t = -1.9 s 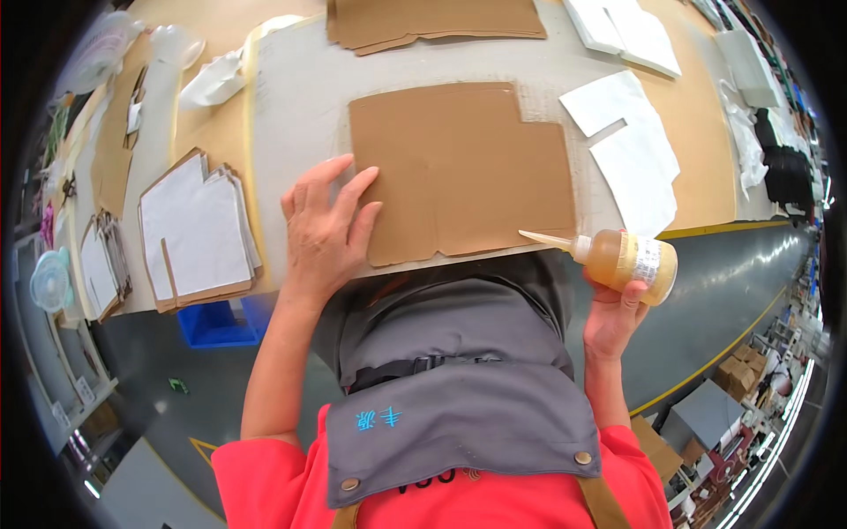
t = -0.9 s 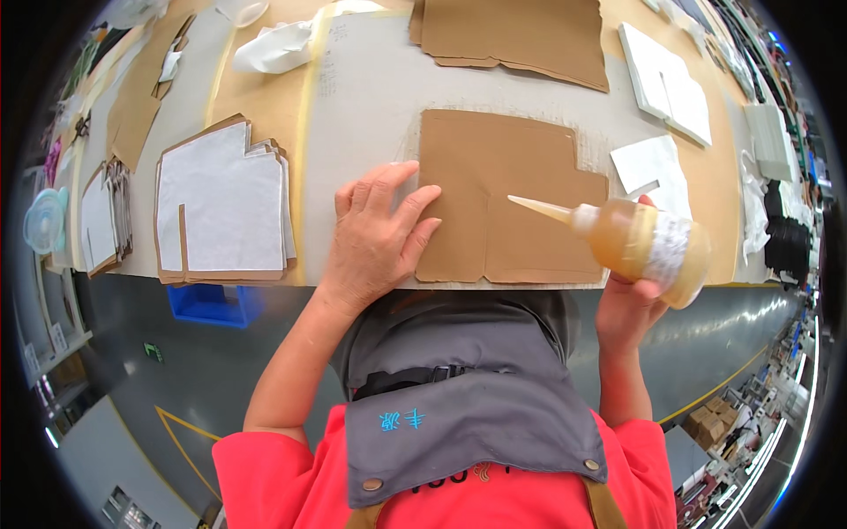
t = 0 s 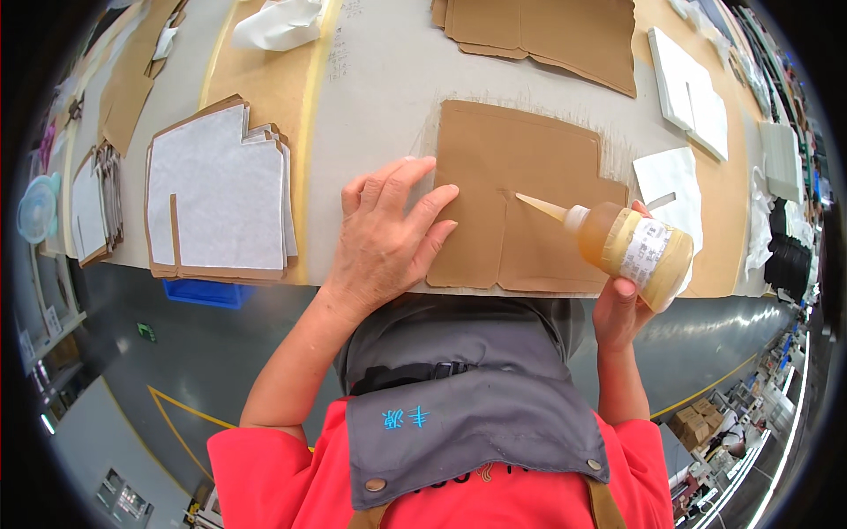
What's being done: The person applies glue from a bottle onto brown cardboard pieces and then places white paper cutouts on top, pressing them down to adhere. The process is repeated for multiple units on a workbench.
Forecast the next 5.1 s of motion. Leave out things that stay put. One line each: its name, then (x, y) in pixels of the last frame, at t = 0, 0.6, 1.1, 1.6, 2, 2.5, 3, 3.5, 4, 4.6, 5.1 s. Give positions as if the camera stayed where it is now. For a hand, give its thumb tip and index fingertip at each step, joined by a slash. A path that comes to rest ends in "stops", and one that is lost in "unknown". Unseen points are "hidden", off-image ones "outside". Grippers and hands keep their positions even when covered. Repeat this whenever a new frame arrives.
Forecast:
glue bottle with nozzle: (630, 247) (623, 295) (625, 341) (656, 242) (621, 224) (614, 262) (597, 283) (613, 217) (623, 142) (646, 152) (618, 145)
left hand: (440, 225)/(450, 191) (441, 221)/(449, 189) (434, 217)/(445, 186) (426, 230)/(427, 208) (424, 231)/(427, 210) (421, 226)/(425, 207) (418, 221)/(423, 204) (396, 205)/(403, 181) (392, 208)/(394, 177) (370, 170)/(336, 114) (377, 205)/(366, 168)
right hand: (621, 284)/(666, 215) (617, 337)/(646, 253) (594, 387)/(656, 308) (680, 279)/(672, 213) (632, 258)/(646, 195) (626, 296)/(633, 224) (597, 326)/(616, 240) (656, 236)/(608, 192) (661, 157)/(619, 124) (684, 171)/(642, 131) (651, 168)/(622, 125)

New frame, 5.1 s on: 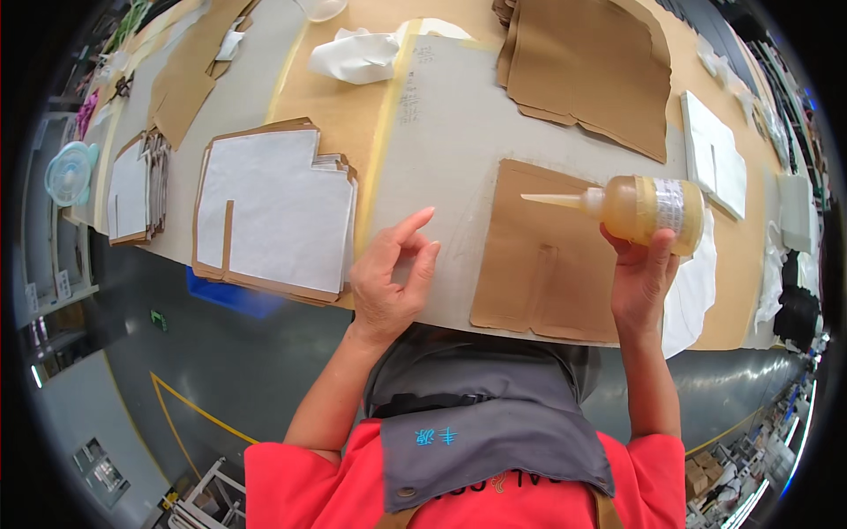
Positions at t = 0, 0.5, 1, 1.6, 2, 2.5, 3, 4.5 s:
glue bottle with nozzle: (646, 212) (620, 180) (619, 201) (604, 257) (588, 304) (690, 274) (743, 271) (751, 285)
left hand: (432, 247)/(426, 212) (431, 246)/(427, 215) (431, 247)/(429, 213) (431, 244)/(428, 212) (432, 240)/(429, 208) (431, 241)/(430, 212) (410, 237)/(411, 205) (238, 9)/outside
right hand: (671, 235)/(650, 193) (642, 199)/(626, 166) (643, 218)/(628, 185) (624, 278)/(619, 221) (599, 340)/(605, 256) (713, 283)/(686, 249) (730, 269)/(748, 264) (700, 216)/(701, 217)

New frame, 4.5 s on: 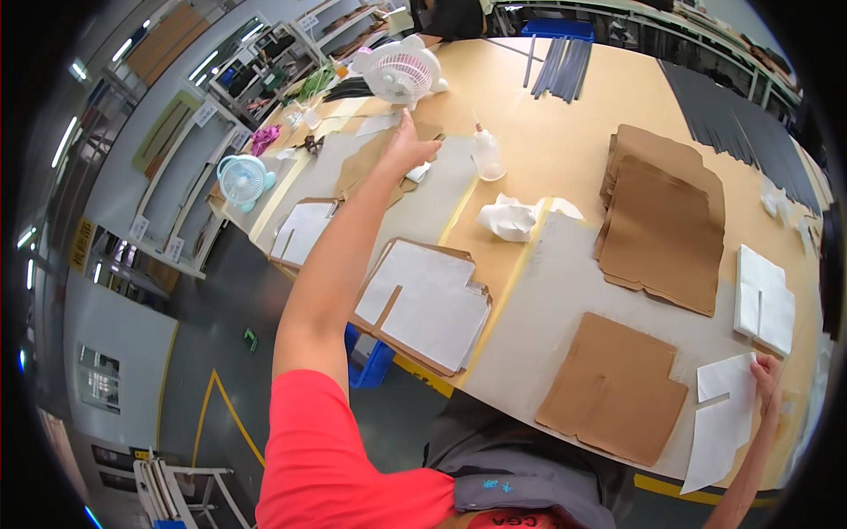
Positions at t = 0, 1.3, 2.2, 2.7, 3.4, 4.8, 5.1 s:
white paper cutout: (723, 413) (763, 402) (652, 391) (631, 322) (593, 393) (608, 407) (611, 406)
left hand: (432, 142)/(398, 107) (425, 146)/(397, 100) (628, 365)/(645, 339) (625, 331)/(647, 305) (526, 359)/(547, 355) (553, 381)/(575, 381) (566, 378)/(581, 374)
right hand: (753, 364)/(755, 365) (800, 406)/(802, 396) (705, 326)/(691, 303) (751, 328)/(731, 285) (641, 430)/(641, 412) (641, 455)/(646, 443) (648, 443)/(644, 433)

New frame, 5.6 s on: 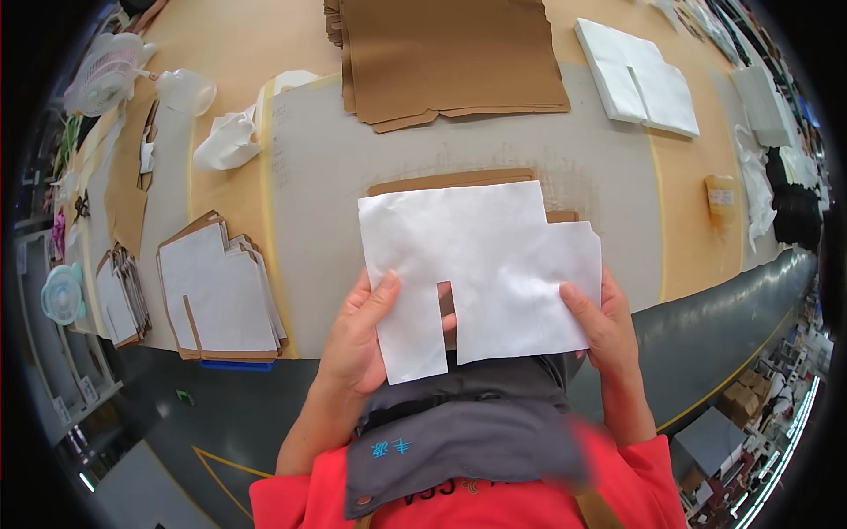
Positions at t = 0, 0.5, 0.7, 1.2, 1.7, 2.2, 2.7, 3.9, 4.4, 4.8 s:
right hand: (565, 285)/(563, 257) (567, 273)/(566, 247) (566, 272)/(566, 245) (565, 268)/(564, 245) (563, 268)/(563, 245) (564, 269)/(563, 245) (565, 268)/(565, 243) (567, 269)/(569, 239) stops

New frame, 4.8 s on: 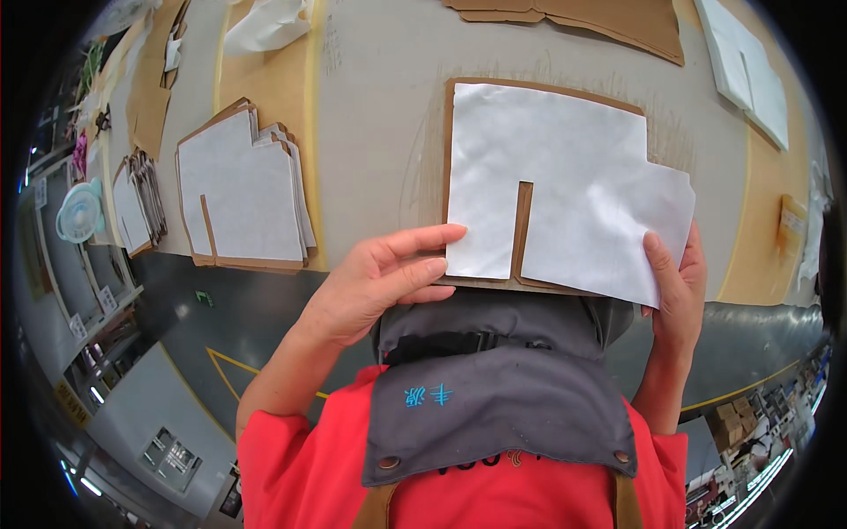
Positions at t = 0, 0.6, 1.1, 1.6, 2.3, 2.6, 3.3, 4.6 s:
white paper cutout: (561, 192) (558, 188) (559, 191) (557, 189) (557, 169) (551, 178) stops
left hand: (441, 264)/(455, 233) (421, 281)/(453, 257) (463, 276)/(502, 258) (513, 288)/(547, 269) (603, 243)/(644, 216) (619, 240)/(652, 218) (592, 292)/(634, 289) (519, 149)/(503, 81)
right hand: (651, 231)/(656, 201) (655, 230)/(663, 198) (652, 232)/(663, 201) (646, 234)/(661, 203) (646, 260)/(670, 222) (652, 265)/(676, 230) (665, 272)/(693, 239) (532, 179)/(573, 97)

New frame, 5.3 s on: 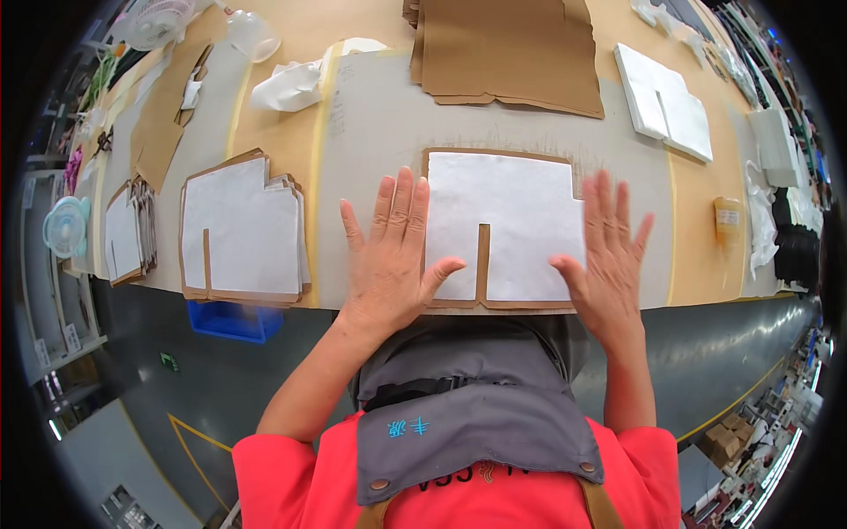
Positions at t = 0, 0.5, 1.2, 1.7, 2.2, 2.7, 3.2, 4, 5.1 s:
brown cardboard piece: (484, 254) (484, 254) (484, 254) (484, 254) (484, 254) (484, 254) (484, 254) (484, 254) (438, 211)
white paper cutout: (506, 227) (506, 227) (502, 224) (508, 230) (530, 307) (699, 314) (677, 217) stops
white paper cutout: hidden hidden hidden hidden (515, 225) (515, 225) (515, 225) (515, 225) (435, 208)
left hand: (463, 264)/(423, 185) (436, 250)/(389, 181) (438, 219)/(418, 170) (458, 200)/(460, 188) (455, 195)/(450, 179) (475, 221)/(486, 188) (557, 364)/(593, 312) (500, 283)/(506, 211) (344, 249)/(323, 197)
right hand: (544, 257)/(592, 180) (474, 170)/(474, 159) (484, 171)/(477, 168) (503, 181)/(489, 161) (574, 358)/(573, 354) (760, 275)/(758, 266) (712, 180)/(709, 161) (557, 180)/(558, 156) (548, 187)/(541, 168)

